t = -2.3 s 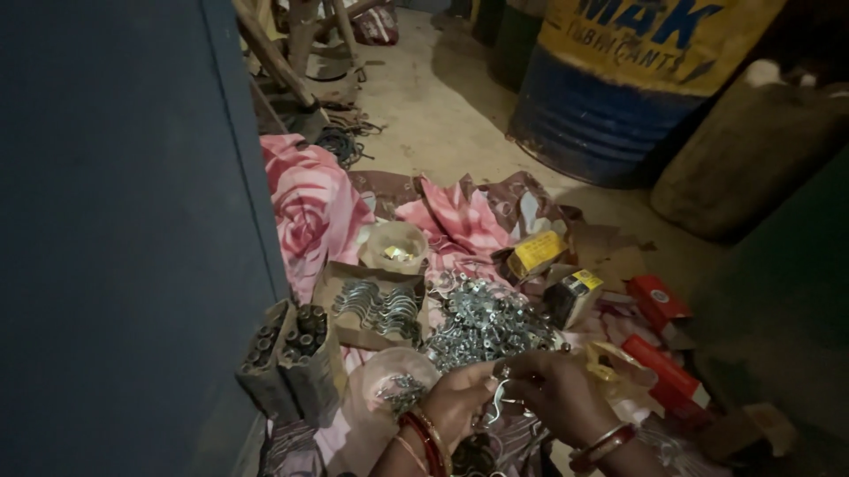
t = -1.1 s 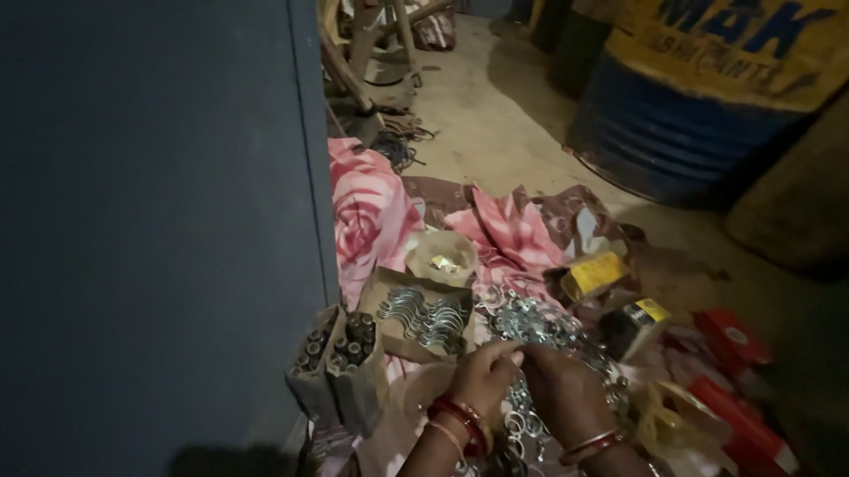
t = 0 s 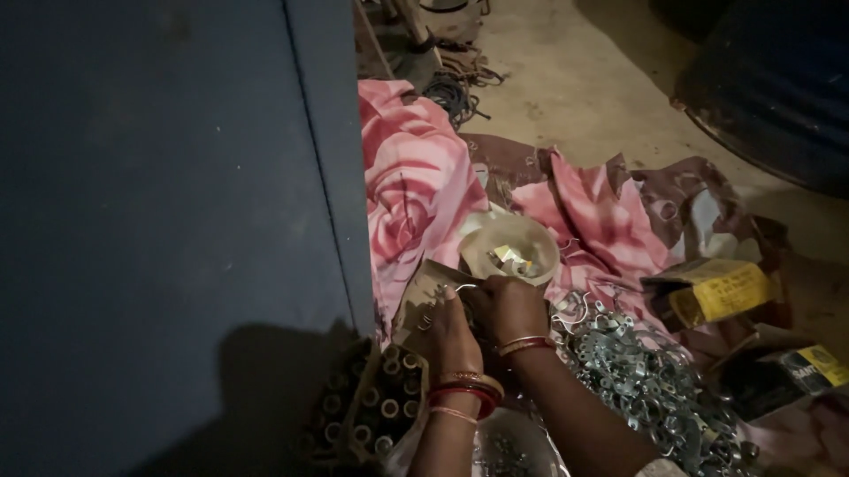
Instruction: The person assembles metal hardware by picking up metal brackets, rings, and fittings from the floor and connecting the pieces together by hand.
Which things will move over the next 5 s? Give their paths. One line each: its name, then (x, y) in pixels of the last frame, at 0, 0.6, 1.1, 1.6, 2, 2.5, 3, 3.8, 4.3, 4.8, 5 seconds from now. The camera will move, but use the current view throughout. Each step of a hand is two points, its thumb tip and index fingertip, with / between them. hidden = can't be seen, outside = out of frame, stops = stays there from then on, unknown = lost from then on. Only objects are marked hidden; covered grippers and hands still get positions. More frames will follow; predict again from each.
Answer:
left hand: (449, 293)/(451, 289) (446, 291)/(456, 293) (566, 333)/(562, 361) outside outside outside outside outside outside outside outside
right hand: (469, 292)/(481, 293) (467, 294)/(481, 289) (588, 375)/(594, 372) outside outside outside outside outside outside outside outside

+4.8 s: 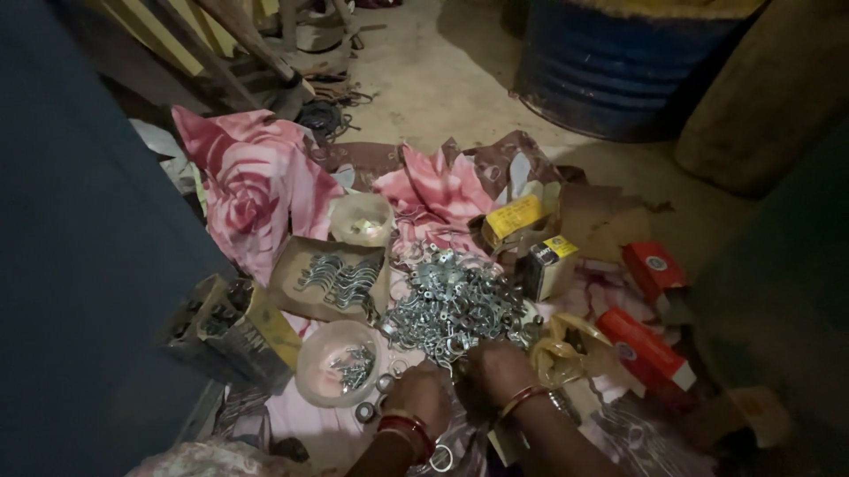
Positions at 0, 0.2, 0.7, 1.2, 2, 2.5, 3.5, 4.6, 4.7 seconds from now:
silver metal ring: hidden (471, 380) (550, 419) hidden hidden hidden hidden hidden hidden
silver metal ring: hidden hidden hidden hidden hidden hidden (540, 378) (548, 397) (548, 397)
left hand: (439, 397)/(446, 396) (456, 386)/(464, 384) (539, 420)/(532, 421) (533, 449)/(527, 445) (463, 407)/(461, 400) (439, 403)/(446, 388) (537, 398)/(536, 392) (521, 414)/(520, 411) (522, 418)/(521, 414)
right hand: (460, 373)/(471, 368) (497, 368)/(497, 360) (560, 420)/(536, 405) (550, 421)/(545, 413) (482, 393)/(477, 386) (458, 366)/(471, 363) (548, 380)/(541, 386) (563, 437)/(543, 410) (564, 439)/(551, 413)

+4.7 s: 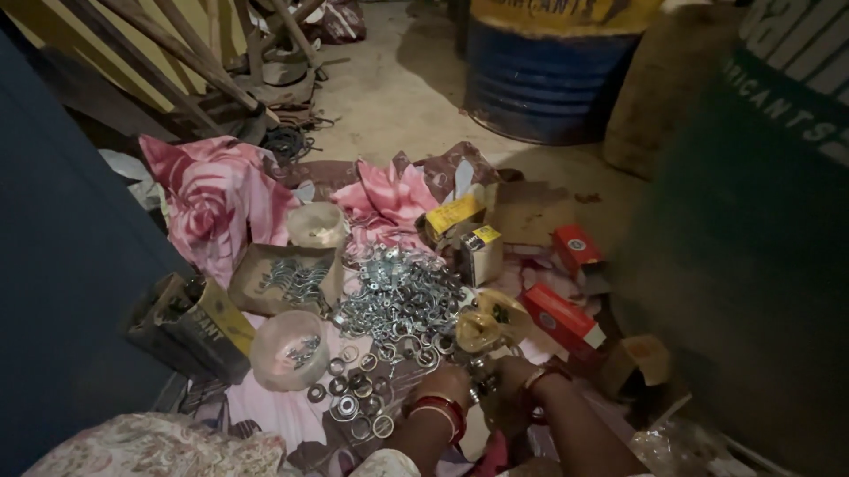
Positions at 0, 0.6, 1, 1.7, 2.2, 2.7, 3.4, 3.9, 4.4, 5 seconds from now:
curved silver metal bracket: hidden hidden hidden (388, 325) (355, 314) (329, 285) (309, 265) hidden hidden hidden
left hand: (455, 389)/(456, 387) (420, 383)/(413, 376) (422, 383)/(413, 368) (378, 316)/(383, 338) (349, 311)/(354, 321) (333, 281)/(339, 293) (295, 255)/(308, 266) (303, 248)/(315, 261) (365, 327)/(370, 336) (359, 370)/(366, 367)
right hand: (495, 407)/(486, 386) (447, 371)/(444, 366) (431, 369)/(443, 366) (407, 335)/(396, 320) (369, 322)/(353, 298) (328, 291)/(325, 272) (309, 252)/(318, 252) (309, 254)/(316, 253) (372, 345)/(377, 338) (355, 376)/(368, 369)

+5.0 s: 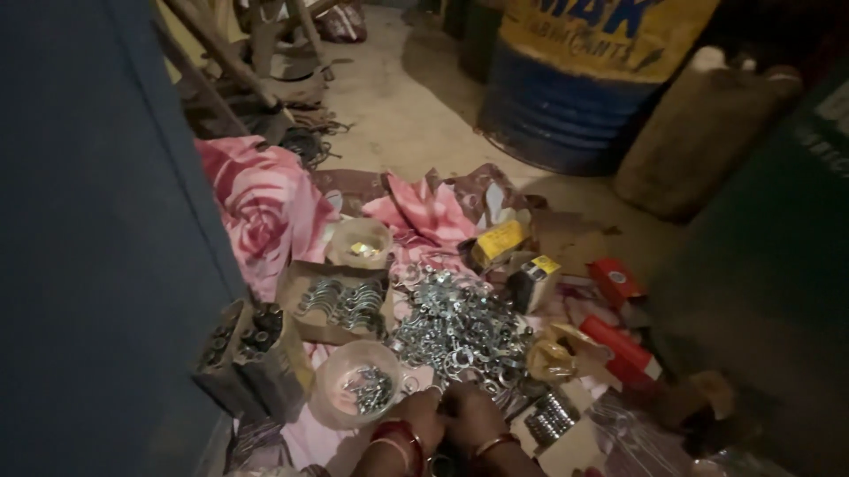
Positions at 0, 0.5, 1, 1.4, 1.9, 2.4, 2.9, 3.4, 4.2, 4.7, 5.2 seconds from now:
yellow plastic bag of fittings: (564, 355) (564, 355) (574, 346) (552, 361) (558, 355) (558, 355) (581, 347) (574, 347) (554, 355) stops
small round metal fitting: hidden hidden hidden hidden hidden (477, 379) (529, 362) (577, 346) hidden hidden hidden
silver metal ring: hidden hidden hidden hidden hidden hidden hidden hidden hidden (455, 436) (545, 403)
left hand: (439, 410)/(439, 406) (558, 354)/(565, 339) (568, 371)/(558, 354) (528, 366)/(528, 351) (433, 427)/(439, 419) (466, 399)/(472, 383) (581, 354)/(578, 341) (575, 361)/(557, 358) (441, 441)/(441, 439) (445, 436)/(437, 438) (541, 413)/(537, 412)
right hand: (438, 417)/(448, 409) (570, 346)/(579, 338) (573, 343)/(582, 344) (560, 349)/(564, 341) (443, 439)/(451, 426) (476, 403)/(472, 397) (583, 353)/(585, 346) (586, 353)/(579, 337) (459, 474)/(450, 439) (461, 461)/(469, 459) (545, 396)/(562, 410)

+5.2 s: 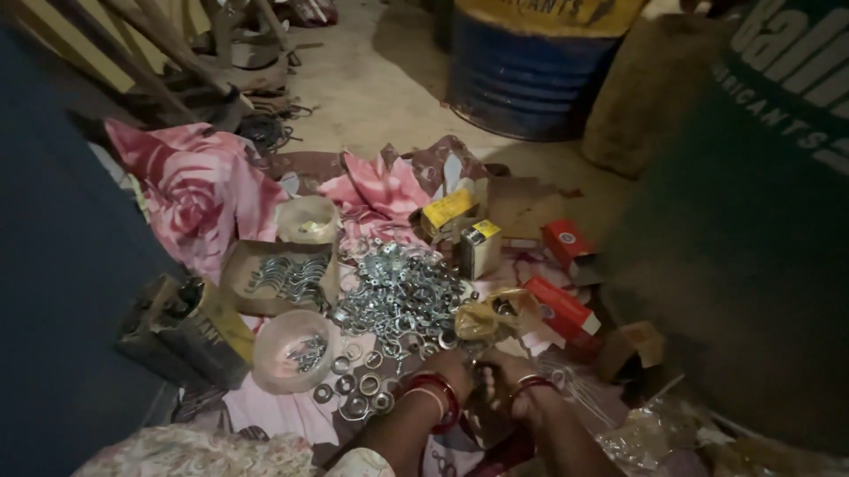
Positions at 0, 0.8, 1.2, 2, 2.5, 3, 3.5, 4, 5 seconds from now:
yellow plastic bag of fittings: (492, 315) (492, 315) (492, 315) (492, 315) (492, 315) (512, 301) (509, 306) (492, 314) (492, 314)
left hand: (469, 372)/(469, 372) (461, 378)/(462, 377) (451, 415)/(455, 407) (354, 406)/(361, 402) (393, 363)/(403, 352) (496, 314)/(513, 296) (494, 321)/(484, 309) (376, 396)/(379, 390) (445, 383)/(451, 369)
right hand: (477, 356)/(491, 369) (492, 371)/(489, 380) (491, 369)/(482, 371) (369, 419)/(375, 406) (408, 369)/(411, 363) (515, 308)/(514, 295) (509, 314)/(517, 297) (392, 396)/(385, 382) (476, 349)/(460, 344)

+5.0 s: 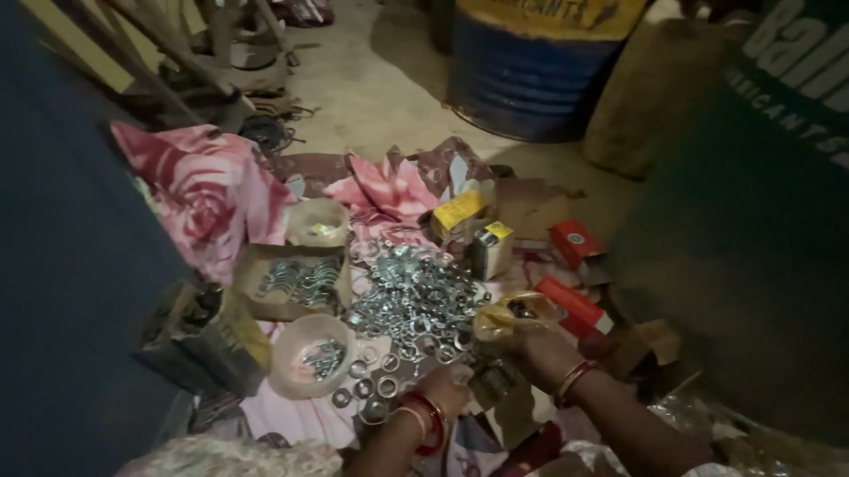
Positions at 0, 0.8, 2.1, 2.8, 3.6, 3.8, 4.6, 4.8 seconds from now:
silver metal ring: hidden hidden (414, 383) (508, 370) (501, 365) (501, 370) hidden hidden
left hand: (469, 390)/(473, 375) (478, 412)/(478, 399) (404, 389)/(415, 380) (511, 384)/(509, 368) (474, 379)/(481, 373) (483, 370)/(484, 374) (503, 393)/(498, 393) (501, 392)/(497, 392)
right hand: (505, 357)/(488, 351) (496, 383)/(489, 372) (418, 385)/(420, 385) (515, 354)/(510, 367) (514, 374)/(512, 371) (513, 370)/(511, 372) (538, 383)/(524, 373) (537, 384)/(519, 370)

